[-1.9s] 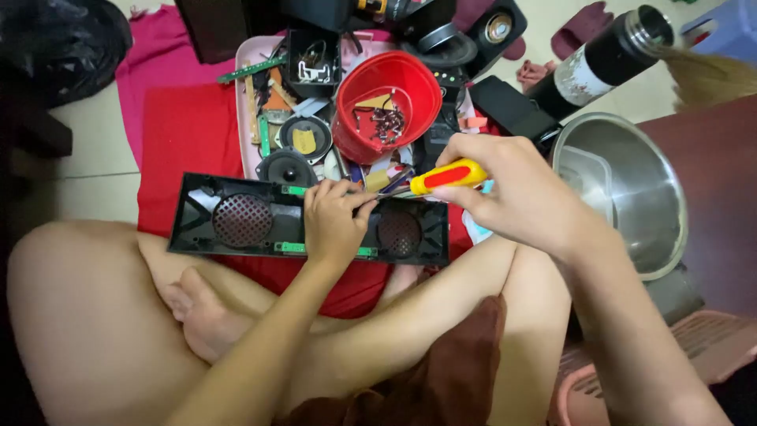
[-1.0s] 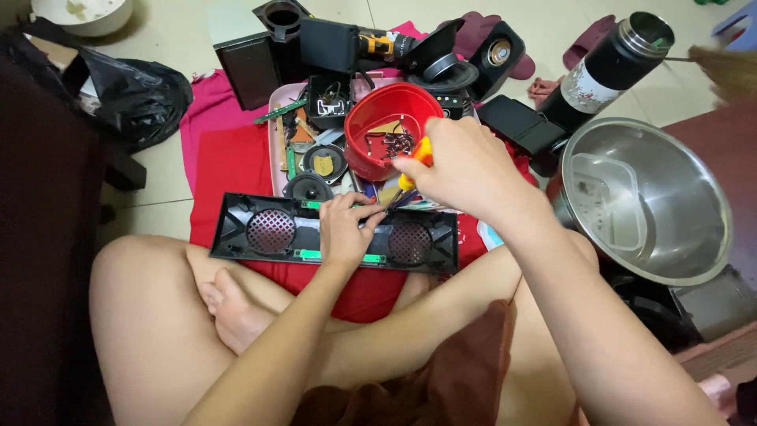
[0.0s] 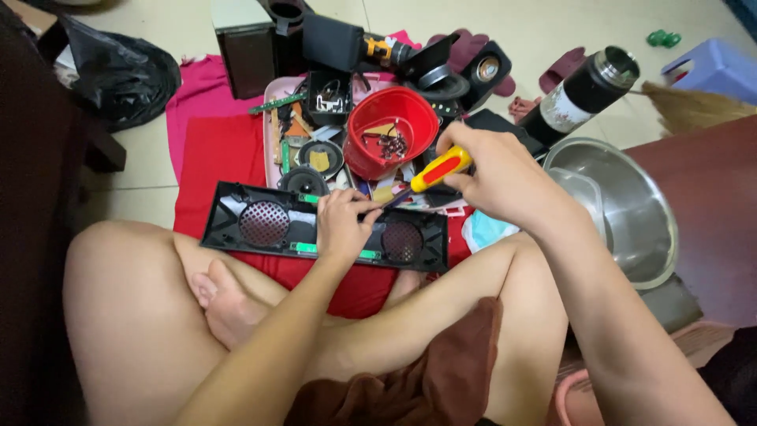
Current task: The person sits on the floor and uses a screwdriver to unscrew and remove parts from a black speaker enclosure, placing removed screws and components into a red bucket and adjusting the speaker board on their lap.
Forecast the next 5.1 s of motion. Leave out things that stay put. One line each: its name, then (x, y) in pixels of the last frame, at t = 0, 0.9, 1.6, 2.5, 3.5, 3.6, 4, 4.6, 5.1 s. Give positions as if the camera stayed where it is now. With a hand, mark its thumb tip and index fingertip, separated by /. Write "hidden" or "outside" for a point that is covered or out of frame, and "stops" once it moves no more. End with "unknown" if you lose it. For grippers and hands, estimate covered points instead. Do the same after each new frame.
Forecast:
yellow and red screwdriver: (426, 179) (411, 183) (415, 184) (401, 180) (409, 185) (413, 188) (406, 183) (405, 181) (411, 182)
right hand: (444, 184)/(448, 156) (419, 153)/(455, 159) (417, 184)/(431, 156) (406, 174)/(428, 155) (410, 170)/(423, 175) (415, 178)/(428, 183) (401, 194)/(404, 174) (398, 188)/(407, 172) (406, 188)/(411, 171)

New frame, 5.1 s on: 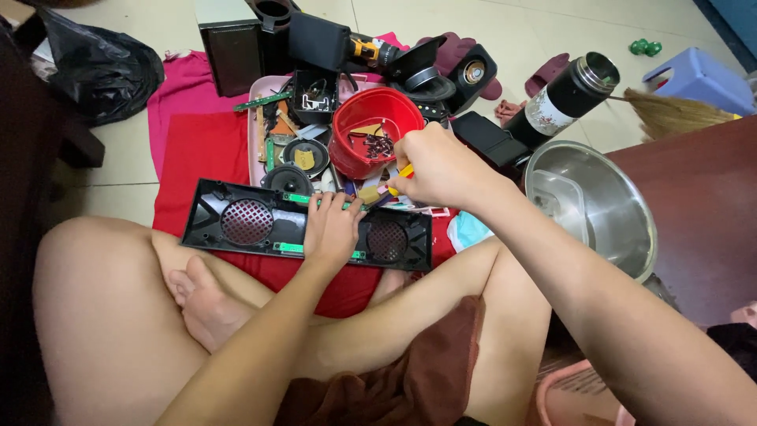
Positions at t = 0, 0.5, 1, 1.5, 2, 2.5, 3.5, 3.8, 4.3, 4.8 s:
left hand: (364, 211)/(361, 204) (364, 211)/(361, 203) (363, 213)/(361, 204) (363, 217)/(359, 203) (369, 224)/(356, 200) stops
right hand: (396, 185)/(402, 168) (398, 197)/(402, 181) (388, 197)/(402, 170) (394, 204)/(394, 173) (400, 190)/(394, 173) (404, 193)/(397, 184) (412, 191)/(408, 178) (409, 200)/(402, 189) (397, 183)/(390, 167) (399, 180)/(392, 162)

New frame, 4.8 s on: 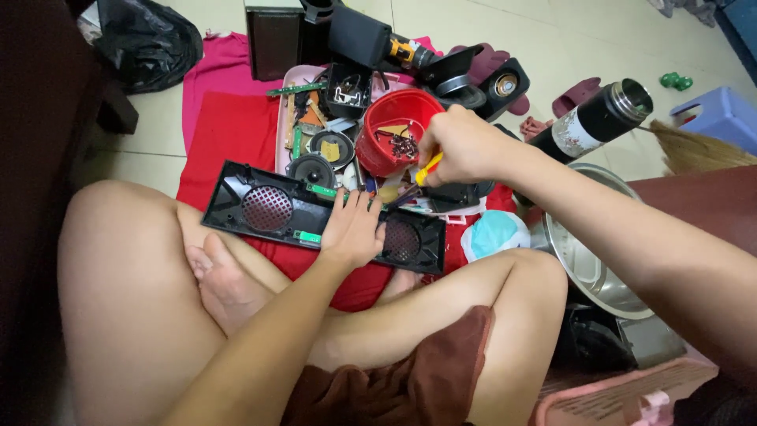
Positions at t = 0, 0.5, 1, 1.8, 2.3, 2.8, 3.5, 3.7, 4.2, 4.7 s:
yellow and red screwdriver: (425, 174) (430, 186) (416, 194) (420, 181) (428, 186) (438, 199) (412, 216) (400, 205) (421, 213) (412, 206)
black speaker enclosure panel: (325, 221) (326, 220) (323, 223) (324, 220) (325, 221) (327, 217) (345, 219) stops
left hand: (384, 226)/(377, 199) (382, 225)/(376, 198) (382, 226)/(375, 199) (380, 225)/(374, 197) (383, 223)/(375, 197) (396, 239)/(376, 196) (314, 190)/(315, 166) (308, 189)/(305, 167) (313, 179)/(313, 165) (325, 181)/(320, 173)
right hand: (428, 184)/(424, 166) (436, 197)/(433, 184) (420, 206)/(420, 192) (425, 193)/(420, 179) (434, 196)/(432, 184) (446, 212)/(446, 193) (425, 226)/(431, 214) (413, 217)/(422, 202) (435, 223)/(442, 210) (430, 217)/(436, 204)

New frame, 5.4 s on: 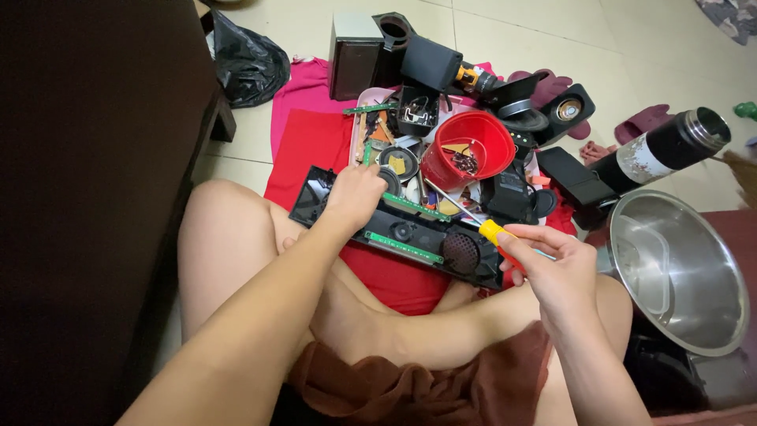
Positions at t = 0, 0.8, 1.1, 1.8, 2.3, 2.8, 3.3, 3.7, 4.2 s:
yellow and red screwdriver: (486, 228) (462, 224) (459, 218) (451, 209) (448, 172) (433, 165) (408, 161) (418, 165) (420, 173)
right hand: (500, 241)/(509, 229) (476, 235)/(483, 224) (471, 229)/(481, 216) (457, 225)/(469, 199) (456, 184)/(475, 163) (434, 163)/(450, 147) (411, 159)/(420, 145) (422, 159)/(430, 146) (426, 168)/(434, 155)

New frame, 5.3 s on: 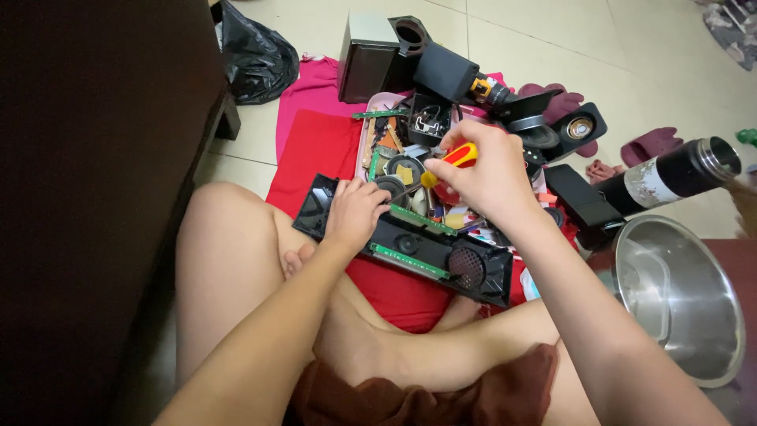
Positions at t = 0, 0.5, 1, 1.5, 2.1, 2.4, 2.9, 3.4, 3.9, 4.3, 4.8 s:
yellow and red screwdriver: (432, 176) (425, 173) (413, 166) (413, 171) (420, 175) (427, 173) (427, 171) (431, 178) (428, 174) (418, 176) (415, 178)
left hand: (390, 206)/(388, 202) (400, 222)/(382, 200) (389, 227)/(380, 199) (386, 228)/(379, 198) (387, 229)/(380, 202) (388, 227)/(381, 201) (386, 226)/(381, 200) (390, 233)/(386, 205) (388, 233)/(385, 204) stops
right hand: (430, 168)/(440, 149) (433, 176)/(437, 156) (415, 170)/(414, 154) (423, 172)/(415, 154) (432, 175)/(424, 149) (416, 161)/(445, 158) (424, 160)/(442, 153) (438, 174)/(440, 145) (430, 183)/(433, 156) (423, 169)/(446, 164) (417, 154)/(443, 158)

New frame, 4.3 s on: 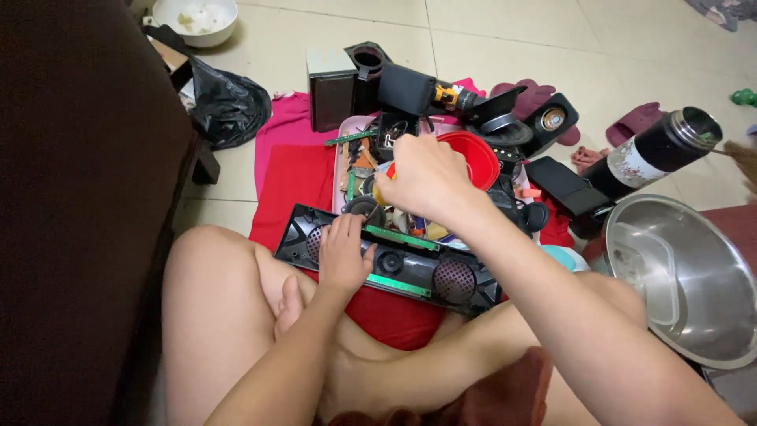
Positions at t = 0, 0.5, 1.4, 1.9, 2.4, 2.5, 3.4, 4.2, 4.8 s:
right hand: (383, 182)/(409, 172) (375, 169)/(403, 168) (386, 210)/(381, 172) (376, 195)/(393, 181) (394, 189)/(407, 175) (402, 201)/(397, 179) (369, 180)/(381, 166) (373, 198)/(380, 181) (369, 202)/(381, 179)

